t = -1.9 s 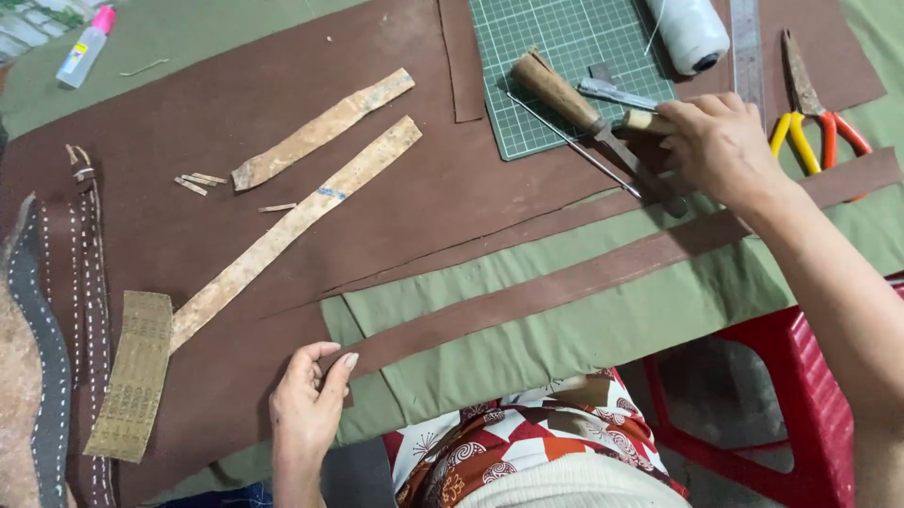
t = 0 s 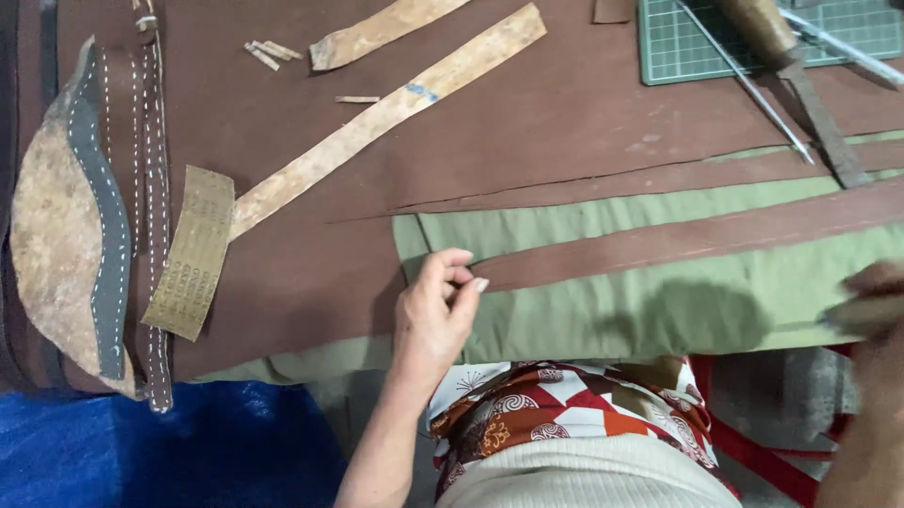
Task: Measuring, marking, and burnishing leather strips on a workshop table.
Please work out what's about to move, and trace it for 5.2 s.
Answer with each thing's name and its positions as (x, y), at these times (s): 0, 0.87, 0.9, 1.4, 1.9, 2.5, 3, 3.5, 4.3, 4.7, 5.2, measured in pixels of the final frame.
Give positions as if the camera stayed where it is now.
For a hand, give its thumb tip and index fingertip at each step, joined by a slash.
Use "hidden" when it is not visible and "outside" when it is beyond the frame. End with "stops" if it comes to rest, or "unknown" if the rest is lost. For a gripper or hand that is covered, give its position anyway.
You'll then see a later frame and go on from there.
long brown leather strip: (692, 237) (567, 240) (566, 238) (555, 236) (554, 236) (553, 235) (824, 278) stops
wooden-handled awl: (869, 310) (578, 359) (577, 357) (579, 356) (580, 352) (570, 333) (499, 266) (475, 284) (488, 268) stops
chisel with thick wooden handle: (785, 63) (785, 63) (785, 63) (785, 63) (785, 63) (785, 63) (785, 63) (785, 63) (582, 184) (601, 291) (562, 264)
left hand: (480, 285)/(467, 262) (477, 285)/(450, 271) (478, 284)/(450, 270) (475, 282)/(451, 269) (474, 280)/(450, 269) (472, 283)/(448, 267) (456, 307)/(435, 256) (489, 289)/(479, 255) (504, 290)/(484, 255) (486, 288)/(483, 258) (501, 287)/(491, 271)
right hand: (895, 316)/(831, 299) (522, 343)/(531, 324) (521, 342)/(530, 322) (522, 335)/(534, 319) (520, 330)/(530, 314) (505, 319)/(510, 291) (454, 290)/(460, 254) (568, 243)/(536, 226) (611, 209)/(610, 145) (601, 336)/(608, 260) (582, 285)/(559, 221)

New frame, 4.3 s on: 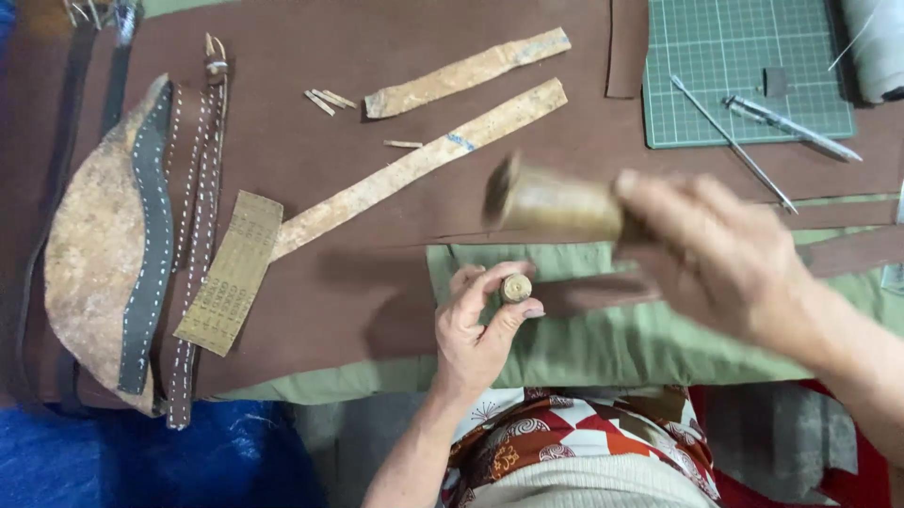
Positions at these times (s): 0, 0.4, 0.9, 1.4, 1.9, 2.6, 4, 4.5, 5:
long brown leather strip: (629, 288) (629, 288) (629, 288) (629, 288) (732, 263) (691, 267) (623, 269) stops
wooden-handled awl: (516, 289) (514, 288) (512, 287) (510, 286) (513, 287) (495, 287) (592, 360) (609, 373) (595, 368)
chisel with thick wooden handle: (614, 212) (638, 294) (590, 282) (647, 158) (667, 168) stops
left hand: (537, 305)/(522, 272) (520, 304)/(518, 277) (535, 302)/(526, 287) (536, 301)/(518, 269) (518, 306)/(493, 276) (506, 308)/(503, 281) (513, 297)/(507, 290) (514, 298)/(502, 287) (515, 297)/(501, 283)
right hand: (637, 234)/(640, 180) (639, 332)/(649, 265) (608, 301)/(597, 240) (636, 235)/(617, 165) (557, 290)/(500, 264) (519, 324)/(487, 297) (548, 354)/(548, 330) (564, 359)/(568, 336) (553, 353)/(559, 333)

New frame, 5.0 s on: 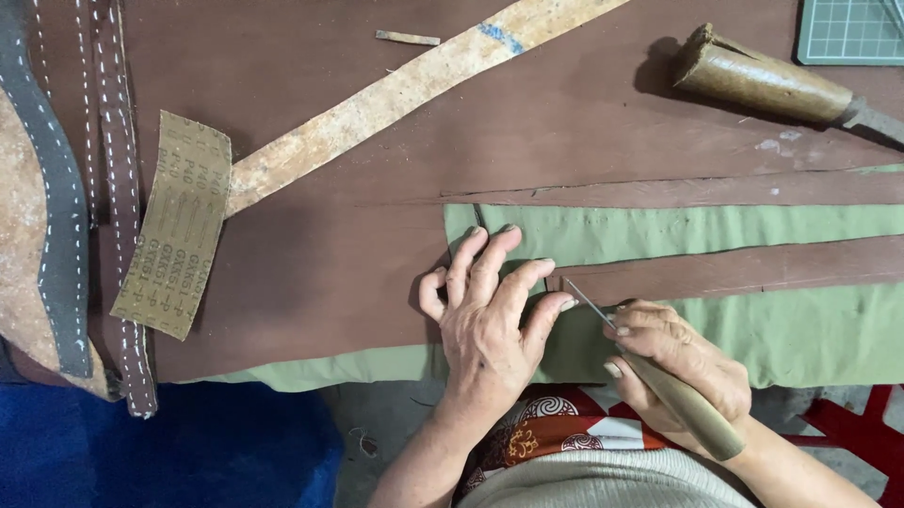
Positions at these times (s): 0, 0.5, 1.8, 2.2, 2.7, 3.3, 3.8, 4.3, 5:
long brown leather strip: (734, 271) (730, 270) (844, 285) (844, 285) (844, 285) (844, 285) (844, 285) (844, 285) (855, 276)
wooden-handled awl: (672, 395) (669, 393) (610, 330) (636, 323) (613, 322) (606, 307) (601, 294) (611, 308) (651, 318)
chisel with thick wooden handle: (812, 96) (812, 96) (812, 96) (812, 96) (793, 97) (880, 339) (680, 347) (818, 89) (828, 98)
left hand: (569, 292)/(549, 269) (567, 291)/(548, 269) (555, 314)/(535, 267) (640, 350)/(642, 299) (631, 337)/(620, 307) (586, 321)/(585, 287) (583, 310)/(566, 299) (634, 335)/(613, 288) (574, 300)/(562, 275)
right hand: (611, 364)/(622, 340) (607, 360)/(616, 339) (569, 334)/(560, 290) (613, 323)/(599, 310) (782, 135)/(821, 87) outside (712, 391)/(719, 347) (797, 161)/(797, 115) (609, 343)/(646, 293)

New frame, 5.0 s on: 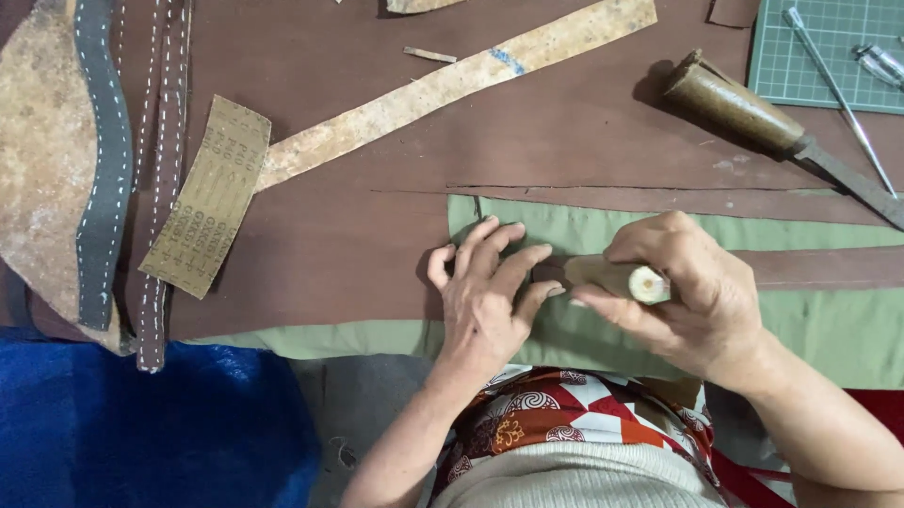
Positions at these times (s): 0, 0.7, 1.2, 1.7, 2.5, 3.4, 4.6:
long brown leather strip: (791, 270) (713, 266) (710, 265) (706, 264) (698, 260) (698, 256) (756, 298)
wooden-handled awl: (616, 279) (648, 357) (642, 353) (662, 362) (651, 353) (644, 344) (595, 288)
chisel with thick wooden handle: (774, 131) (774, 131) (774, 131) (774, 131) (774, 131) (774, 131) (753, 147)
left hand: (556, 277)/(547, 255) (557, 274)/(550, 251) (553, 270)/(550, 262) (554, 271)/(543, 256) (552, 268)/(541, 256) (552, 267)/(541, 256) (606, 293)/(603, 267)
right hand: (582, 303)/(612, 256) (597, 346)/(605, 321) (589, 339)/(596, 313) (611, 342)/(618, 322) (600, 331)/(610, 313) (591, 330)/(592, 302) (744, 186)/(770, 126)

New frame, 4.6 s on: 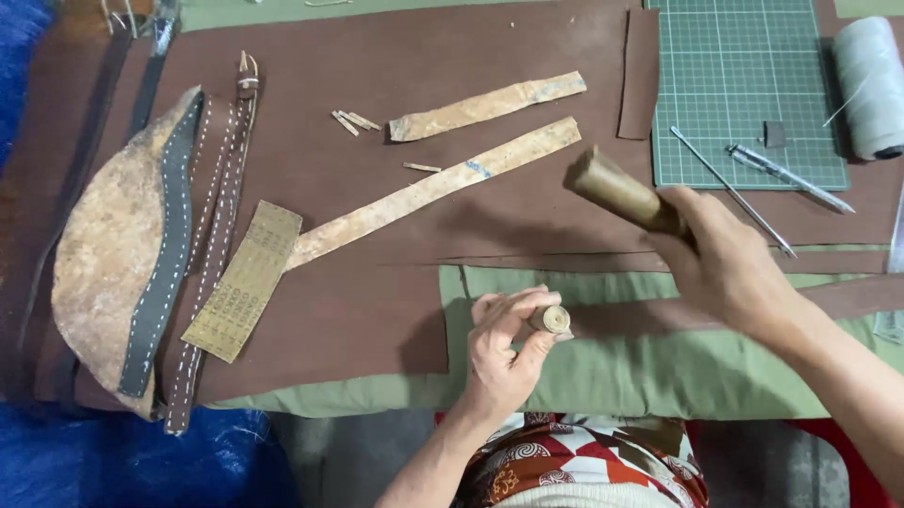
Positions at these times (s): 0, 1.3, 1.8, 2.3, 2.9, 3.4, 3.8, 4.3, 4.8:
long brown leather strip: (664, 316) (664, 316) (670, 299) (652, 296) (655, 299) (657, 301) (659, 303) (693, 305) (693, 305)
wooden-handled awl: (551, 320) (552, 321) (610, 351) (652, 356) (627, 369) (623, 370) (617, 368) (565, 337) (545, 319)
left hand: (560, 323)/(554, 303) (551, 326)/(547, 302) (531, 323)/(527, 300) (533, 315)/(525, 299) (533, 315)/(526, 299) (533, 316)/(526, 298) (531, 315)/(525, 299) (558, 345)/(535, 284) (567, 329)/(559, 301)
right hand: (660, 243)/(668, 199) (594, 313)/(569, 259) (563, 357)/(591, 334) (607, 353)/(620, 329) (577, 352)/(588, 361) (574, 354)/(586, 359) (567, 353)/(579, 357) (547, 357)/(536, 315) (633, 227)/(650, 188)

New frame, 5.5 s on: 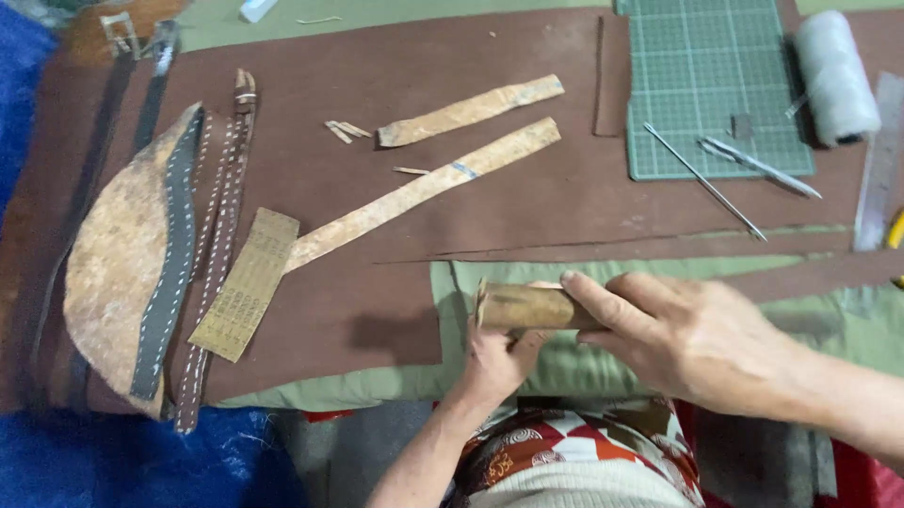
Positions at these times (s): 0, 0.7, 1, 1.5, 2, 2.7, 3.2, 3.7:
long brown leather strip: (770, 284) (770, 284) (732, 264) (740, 252) (704, 262) (714, 284) (692, 303) (692, 303)
wooden-handled awl: (480, 297) (437, 282) (411, 262) (402, 224) (410, 215) (392, 264) (426, 267) (419, 269)
chisel with thick wooden handle: (579, 309) (848, 254) (765, 244) (882, 211) (898, 208) (829, 197) (825, 174) (842, 196)
clear ballpoint pen: (760, 168) (760, 168) (760, 168) (760, 168) (760, 168) (760, 168) (760, 168) (733, 164)
thin silver pen refill: (705, 181) (705, 181) (705, 181) (705, 181) (705, 181) (705, 181) (705, 181) (695, 135)
left hand: (536, 318)/(544, 295) (456, 270)/(447, 271) (448, 252)/(442, 253) (413, 205)/(419, 224) (432, 202)/(431, 212) (435, 250)/(428, 242) (459, 249)/(454, 242) (457, 249)/(453, 246)
right hand: (586, 344)/(577, 285) (829, 276)/(847, 258) (756, 258)/(769, 226) (844, 225)/(881, 217) (871, 217)/outside (800, 204)/(845, 198) (779, 186)/(811, 158) (751, 181)/(756, 169)

